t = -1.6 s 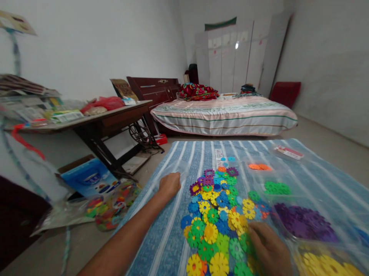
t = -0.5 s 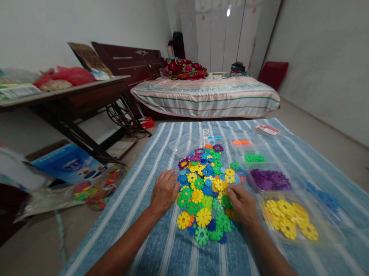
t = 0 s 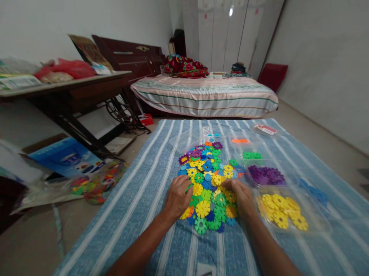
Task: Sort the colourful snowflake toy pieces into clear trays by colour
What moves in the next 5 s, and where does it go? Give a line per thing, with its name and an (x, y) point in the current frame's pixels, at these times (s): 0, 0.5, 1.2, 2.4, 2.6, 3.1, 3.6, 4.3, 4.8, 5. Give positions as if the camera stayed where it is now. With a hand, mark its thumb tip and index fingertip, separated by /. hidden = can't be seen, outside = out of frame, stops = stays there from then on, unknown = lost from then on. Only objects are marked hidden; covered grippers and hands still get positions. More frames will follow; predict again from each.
small blue snowflake piece: hidden hidden hidden (177, 173) (171, 164) (172, 163) stops
left hand: (191, 187)/(193, 185) (194, 193)/(197, 192) (193, 198)/(194, 191) (180, 170)/(182, 170) (174, 162)/(176, 161) (175, 161)/(178, 161) stops
right hand: (231, 181)/(224, 186) (232, 180)/(225, 187) (226, 182)/(223, 189) (222, 184)/(221, 191) stops

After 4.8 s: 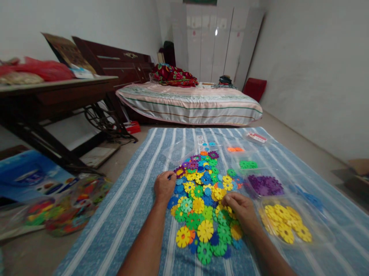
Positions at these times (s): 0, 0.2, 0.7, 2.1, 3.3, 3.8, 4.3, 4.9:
yellow snowflake piece: (236, 230) (236, 230) (236, 230) (239, 231) (270, 227) hidden hidden hidden
light blue snowflake piece: (237, 243) (237, 243) (237, 243) (237, 243) (237, 243) (237, 243) (241, 246) (246, 249)
right hand: (226, 196)/(225, 205) (226, 197)/(225, 206) (227, 197)/(226, 205) (242, 225)/(239, 221) (270, 231)/(263, 222) (253, 245)/(246, 238) (238, 239)/(237, 233) (246, 254)/(248, 251)

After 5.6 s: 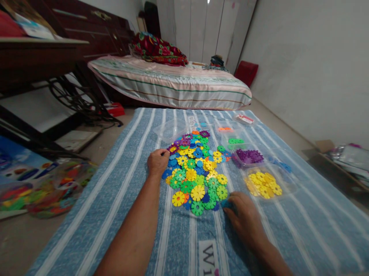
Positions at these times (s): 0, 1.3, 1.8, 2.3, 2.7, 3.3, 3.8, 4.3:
light blue snowflake piece: (226, 204) (199, 139) hidden hidden hidden hidden hidden hidden
large yellow snowflake piece: (198, 192) (198, 192) (198, 192) (198, 192) (199, 191) (272, 182) hidden hidden
right hand: (229, 208)/(228, 206) (203, 142)/(202, 146) (220, 192)/(217, 189) (196, 198)/(198, 188) (204, 190)/(200, 189) (262, 177)/(262, 175) (211, 189)/(211, 182) (209, 183)/(207, 183)

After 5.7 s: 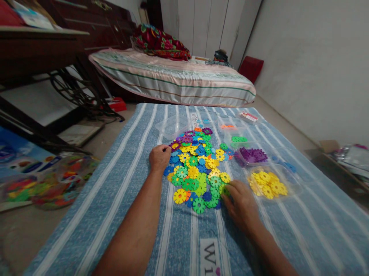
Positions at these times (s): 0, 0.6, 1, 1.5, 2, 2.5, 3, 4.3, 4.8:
small blue snowflake piece: (164, 150) (164, 151) (162, 158) (163, 164) (160, 164) (161, 164) (163, 163) stops
green snowflake piece: (189, 184) (189, 184) (189, 184) (189, 184) (184, 184) (200, 173) hidden hidden hidden
green snowflake piece: (199, 205) (199, 205) (199, 205) (199, 205) (199, 205) (199, 205) (199, 205) (231, 148) hidden
left hand: (169, 148)/(170, 148) (168, 150)/(170, 150) (168, 157)/(170, 156) (168, 163)/(170, 163) stops
right hand: (225, 194)/(223, 190) (217, 177)/(216, 180) (223, 165)/(219, 168) (222, 172)/(219, 175) (185, 193)/(185, 181) (202, 170)/(201, 174) (216, 165)/(215, 166) (228, 149)/(227, 154) (217, 191)/(214, 191)

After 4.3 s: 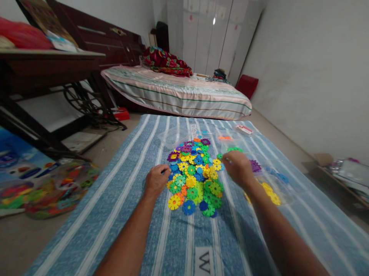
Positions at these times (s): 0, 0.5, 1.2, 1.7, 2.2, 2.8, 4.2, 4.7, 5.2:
green snowflake piece: (210, 209) (210, 209) (210, 209) (209, 210) (204, 211) (227, 156) hidden hidden hidden
large blue snowflake piece: (189, 207) (189, 207) (189, 207) (189, 207) (189, 207) (189, 207) (189, 205) (199, 202) (278, 172)
right hand: (224, 159)/(223, 164) (214, 200)/(211, 200) (213, 216)/(213, 207) (212, 215)/(209, 213) (207, 215)/(204, 215) (225, 160)/(225, 167) (186, 209)/(189, 203) (202, 197)/(202, 200) (282, 163)/(281, 168)

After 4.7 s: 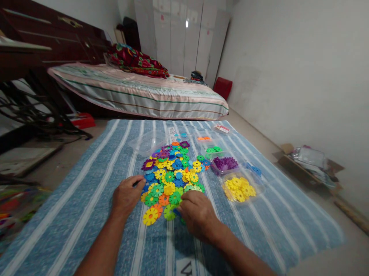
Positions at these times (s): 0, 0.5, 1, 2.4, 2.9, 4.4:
large blue snowflake piece: (178, 213) (252, 168) hidden hidden hidden hidden
green snowflake piece: hidden (187, 219) (187, 219) (187, 219) (189, 216) (209, 160)
right hand: (181, 207)/(181, 210) (255, 159)/(254, 164) (194, 213)/(190, 215) (199, 183)/(201, 187) (187, 223)/(188, 211) (205, 158)/(206, 162)

